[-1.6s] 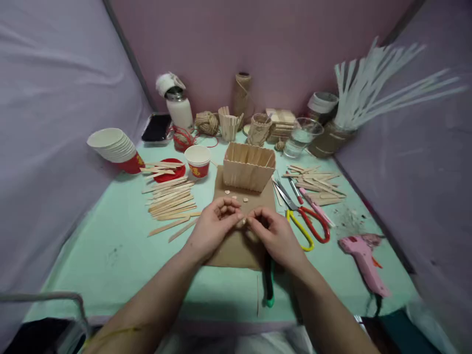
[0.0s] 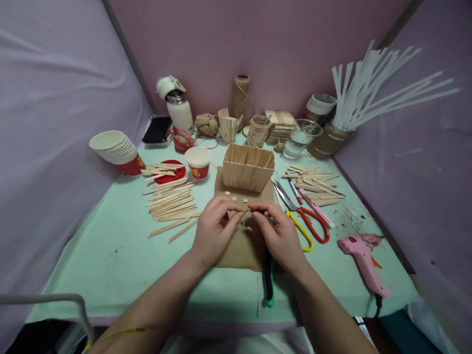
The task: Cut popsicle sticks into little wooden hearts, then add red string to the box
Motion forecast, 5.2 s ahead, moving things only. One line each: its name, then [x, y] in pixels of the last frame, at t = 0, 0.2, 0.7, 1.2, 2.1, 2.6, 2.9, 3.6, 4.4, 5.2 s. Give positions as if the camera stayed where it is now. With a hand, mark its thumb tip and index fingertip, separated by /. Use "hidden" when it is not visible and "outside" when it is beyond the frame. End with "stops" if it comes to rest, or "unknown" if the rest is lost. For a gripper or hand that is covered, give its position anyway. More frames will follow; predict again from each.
small wooden heart piece: [246, 208] [248, 213] [248, 216] [248, 217] [249, 217] [249, 217] [249, 218] [249, 218] [253, 223] [252, 225]
left hand: [241, 211]/[242, 213] [239, 217]/[247, 215] [240, 219]/[248, 217] [241, 219]/[248, 217] [242, 217]/[250, 219] [242, 217]/[249, 219] [243, 216]/[249, 219] [249, 217]/[247, 219] [250, 224]/[252, 227] [250, 224]/[251, 227]
right hand: [256, 212]/[250, 210] [256, 213]/[254, 212] [257, 218]/[252, 217] [257, 218]/[252, 217] [255, 217]/[254, 221] [255, 217]/[256, 222] [255, 217]/[255, 223] [253, 215]/[253, 219] [259, 223]/[257, 228] [256, 223]/[256, 227]

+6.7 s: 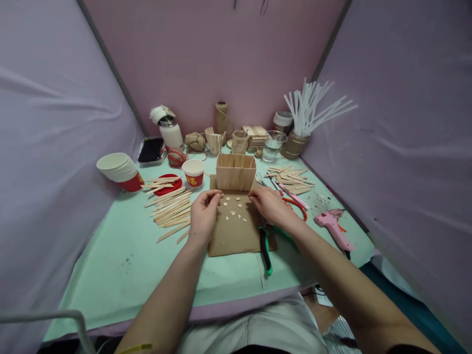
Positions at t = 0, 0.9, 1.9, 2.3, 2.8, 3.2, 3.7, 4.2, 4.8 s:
green and black pruning shears: [268, 239] [268, 239] [268, 239] [268, 239] [268, 239] [268, 239] [269, 237] [275, 258] [297, 257]
left hand: [221, 193]/[221, 192] [195, 186]/[190, 185] [147, 187]/[151, 192] [175, 201]/[171, 200] [165, 204]/[165, 204] [158, 204]/[158, 203] [146, 204]/[147, 202] unknown
right hand: [252, 196]/[250, 200] [277, 242]/[274, 240] [278, 244]/[275, 242] [278, 243]/[275, 241] [293, 209]/[294, 207] [268, 236]/[279, 220] [267, 252]/[276, 223] [275, 280]/[279, 234] [291, 292]/[298, 226]

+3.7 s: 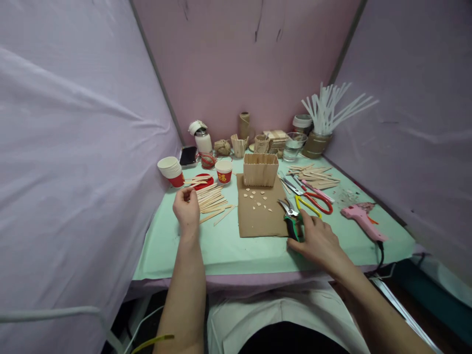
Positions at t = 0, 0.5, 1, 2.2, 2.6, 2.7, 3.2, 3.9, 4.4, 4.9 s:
green and black pruning shears: [294, 220] [299, 223] [320, 225] hidden [455, 187] [408, 195] [342, 202] [351, 194] hidden hidden
wooden popsicle stick: hidden hidden hidden hidden hidden hidden hidden hidden [326, 142] [286, 186]
right hand: [292, 235]/[300, 210] [300, 245]/[302, 210] [316, 262]/[320, 207] unknown

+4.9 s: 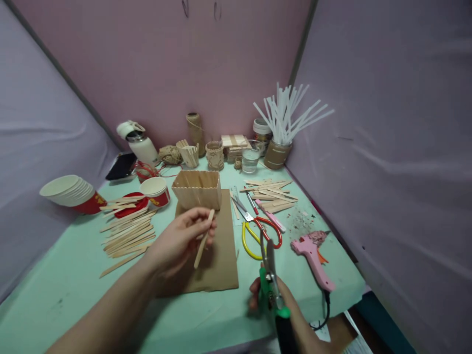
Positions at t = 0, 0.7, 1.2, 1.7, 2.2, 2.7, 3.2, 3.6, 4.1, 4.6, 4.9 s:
green and black pruning shears: hidden [205, 296] [197, 301] [286, 233] [200, 293] [199, 294] [198, 297] [197, 299] [195, 299] [196, 295] [200, 300]
wooden popsicle stick: [204, 239] [174, 293] [168, 298] [170, 289] [170, 289] [173, 290] [171, 294] [172, 295] [171, 301] [171, 305] [173, 266]
left hand: [217, 222]/[215, 218] [186, 268]/[186, 266] [183, 270]/[184, 270] [182, 266]/[184, 266] [182, 265]/[184, 265] [185, 266]/[187, 265] [184, 268]/[186, 267] [183, 269]/[186, 267] [184, 271]/[185, 273] [190, 269]/[186, 276] [180, 266]/[179, 266]

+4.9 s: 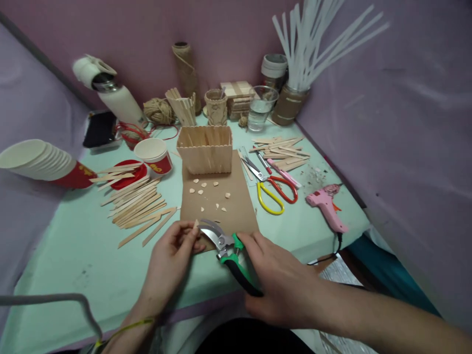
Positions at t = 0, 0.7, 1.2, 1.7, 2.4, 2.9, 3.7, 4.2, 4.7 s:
green and black pruning shears: [230, 254] [238, 251] [244, 238] [281, 212] [266, 205] [271, 202] [281, 197] [266, 209] [252, 226]
wooden popsicle stick: [195, 228] [214, 223] [177, 239] [177, 239] [177, 239] [191, 223] [195, 212] [237, 232] [214, 234]
left hand: [204, 228]/[201, 228] [214, 230]/[217, 216] outside/[372, 305] [205, 223]/[207, 222] [214, 213]/[215, 216] [193, 212]/[196, 211] [196, 204]/[191, 196] [234, 235]/[226, 234] [223, 228]/[225, 225]
right hand: [250, 291]/[233, 242] [253, 278]/[245, 232] [264, 252]/[250, 220] [275, 238]/[278, 196] [262, 235]/[265, 196] unknown

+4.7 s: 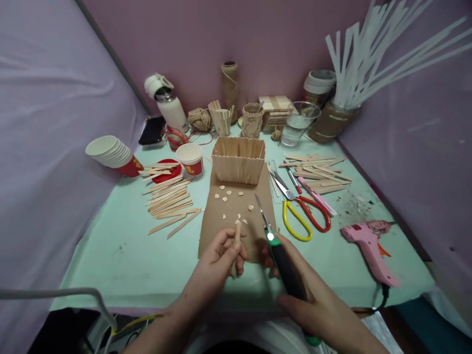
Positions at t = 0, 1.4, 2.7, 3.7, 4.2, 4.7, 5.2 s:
green and black pruning shears: [275, 246] [253, 267] [251, 266] [302, 203] stops
wooden popsicle stick: [237, 246] [230, 261] [229, 272] [192, 230] [180, 216] stops
left hand: [244, 240]/[246, 238] [240, 242]/[240, 244] [247, 244]/[240, 247] [206, 211]/[206, 206] [237, 220]/[240, 223] [237, 219]/[240, 219] [236, 221]/[237, 226]
right hand: [277, 295]/[268, 233] [267, 317]/[245, 251] [269, 317]/[236, 264] [296, 217]/[314, 193] [279, 200]/[277, 191] [299, 197]/[298, 194] [296, 214]/[315, 200]

